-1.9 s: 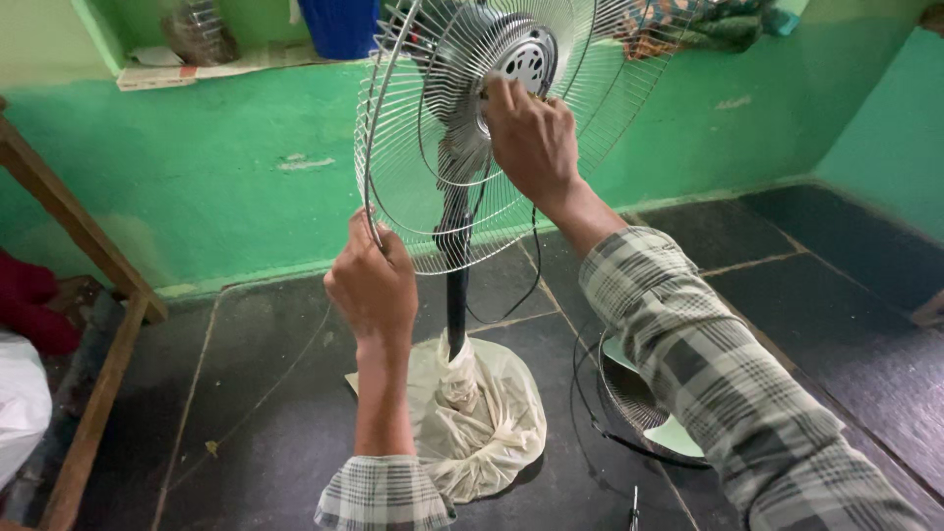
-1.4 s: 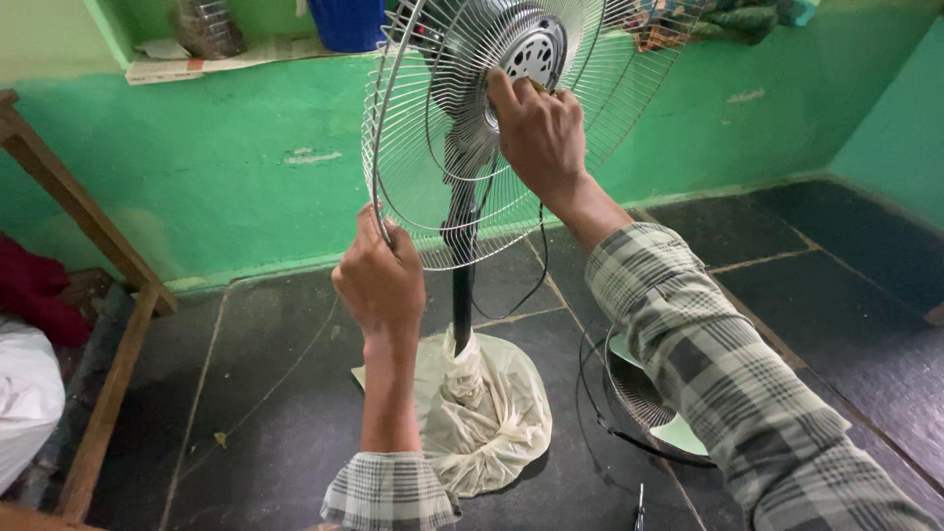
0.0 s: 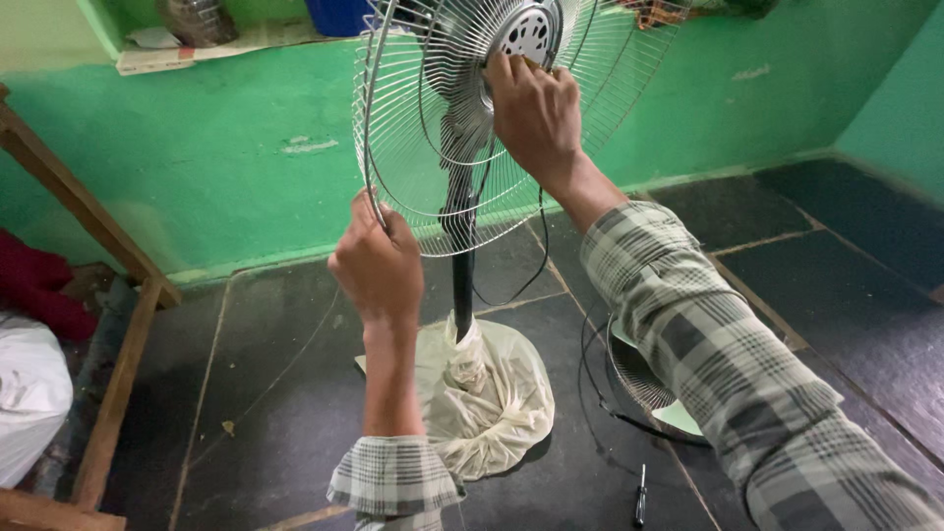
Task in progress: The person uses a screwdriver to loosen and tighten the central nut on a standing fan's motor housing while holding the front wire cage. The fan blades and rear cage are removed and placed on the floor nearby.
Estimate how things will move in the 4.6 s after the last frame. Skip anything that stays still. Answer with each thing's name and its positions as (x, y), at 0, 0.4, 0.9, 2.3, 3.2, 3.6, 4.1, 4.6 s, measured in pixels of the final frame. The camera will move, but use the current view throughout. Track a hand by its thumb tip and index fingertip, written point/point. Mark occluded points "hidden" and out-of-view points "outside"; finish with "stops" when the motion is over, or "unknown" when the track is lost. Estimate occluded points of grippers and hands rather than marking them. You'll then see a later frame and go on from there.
black-handled screwdriver: (640, 497) (640, 497) (640, 497) (625, 468) (624, 231) (581, 93) (574, 94) (562, 88)
silver wire fan cage with motor hub: (503, 65) (500, 71) (473, 128) (473, 128) (473, 128) (525, 36) (522, 51) (522, 49)
left hand: (379, 210)/(380, 199) (383, 208)/(372, 195) (484, 307)/(459, 309) (634, 489)/(606, 460) (531, 236)/(516, 225) (411, 206)/(362, 155) (406, 201)/(372, 160) (408, 203)/(376, 164)
right hand: (493, 72)/(498, 67) (527, 110)/(538, 125) (608, 300)/(626, 302) (626, 304)/(625, 304) (548, 252)/(539, 226) (549, 129)/(553, 96) (553, 117)/(560, 83) (543, 109)/(552, 77)

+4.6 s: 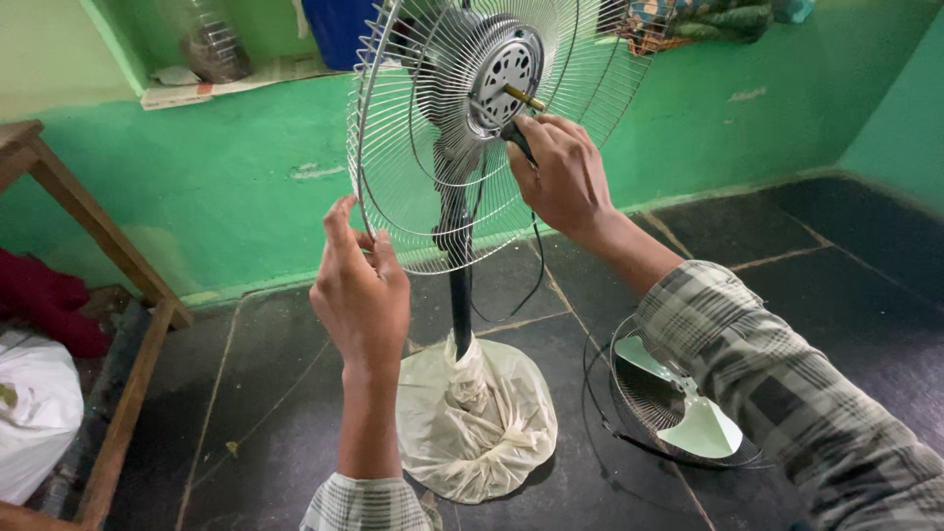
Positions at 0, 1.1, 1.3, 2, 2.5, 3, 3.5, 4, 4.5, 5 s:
black-handled screwdriver: (512, 133) (513, 130) (512, 128) (511, 133) (511, 129) (505, 114) (499, 113) stops
left hand: (382, 238)/(350, 203) (381, 238)/(348, 202) (379, 239)/(349, 204) (379, 238)/(348, 203) (376, 237)/(346, 202) (376, 242)/(341, 192) stops
right hand: (511, 146)/(518, 117) (516, 141)/(523, 118) (514, 143)/(522, 118) (514, 145)/(520, 119) (506, 140)/(520, 116) (501, 115)/(525, 114) (493, 127)/(520, 95) (506, 119)/(526, 101) (492, 120)/(525, 110) (501, 123)/(529, 113)

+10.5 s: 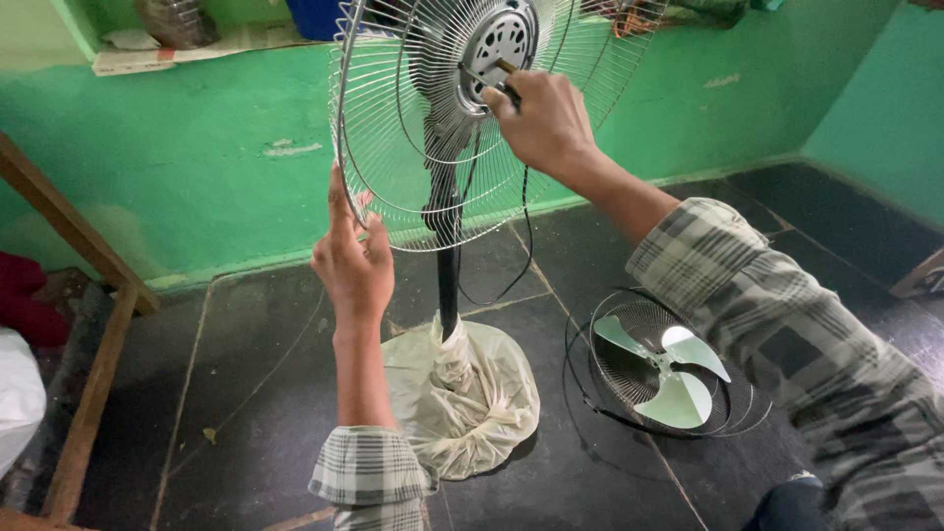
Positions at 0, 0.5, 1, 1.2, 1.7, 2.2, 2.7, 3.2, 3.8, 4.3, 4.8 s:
black-handled screwdriver: (504, 90) (508, 112) (566, 169) (601, 235) (610, 260) (613, 289) (604, 291) (599, 295) (586, 296) (564, 230) (529, 142)
silver wire fan cage with motor hub: (487, 65) (488, 66) (495, 51) (510, 61) (510, 61) (510, 61) (510, 61) (510, 61) (510, 61) (510, 61) (501, 58)
left hand: (368, 223)/(332, 169) (374, 220)/(331, 162) (384, 210)/(314, 163) (413, 202)/(375, 191) (603, 254)/(592, 214) (571, 263)/(574, 259) (552, 257)/(566, 262) (581, 274)/(580, 264) (568, 267)/(568, 267) (409, 194)/(350, 181) (384, 211)/(346, 178)
right hand: (489, 94)/(510, 114) (499, 84)/(476, 119) (572, 175)/(551, 169) (607, 224)/(582, 216) (624, 268)/(595, 261) (606, 293)/(580, 289) (594, 297)/(576, 297) (604, 300)/(567, 311) (590, 295)/(554, 315) (558, 238)/(552, 224) (523, 147)/(523, 125)

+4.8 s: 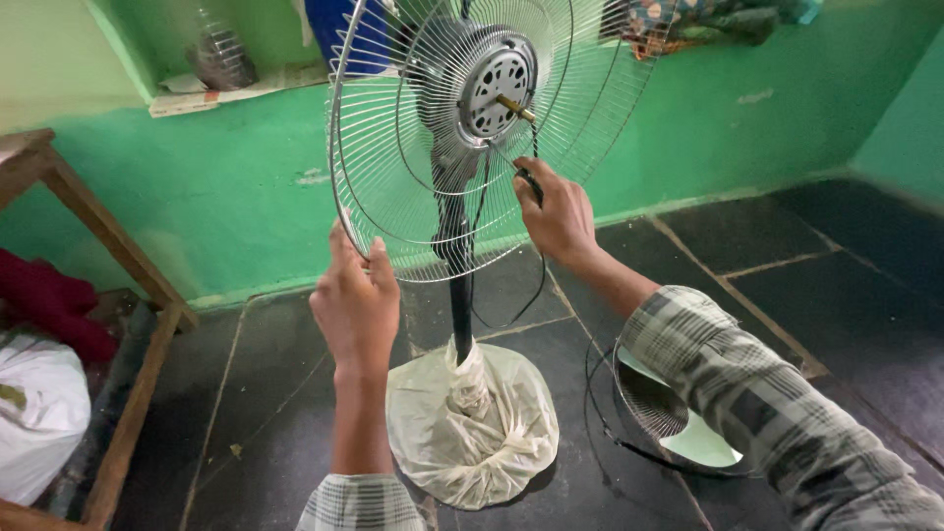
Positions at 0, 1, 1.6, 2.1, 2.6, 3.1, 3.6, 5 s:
black-handled screwdriver: (522, 174) (521, 174) (517, 160) (518, 159) (518, 164) (515, 154) stops
silver wire fan cage with motor hub: (490, 97) (491, 100) (488, 97) (486, 93) (484, 101) (485, 116) (480, 120) (484, 111)
right hand: (515, 180)/(516, 158) (513, 180)/(516, 160) (520, 168)/(537, 153) (506, 167)/(533, 165) (510, 173)/(535, 165) (518, 160)/(540, 170) (514, 162)/(540, 158) (517, 156)/(542, 177)

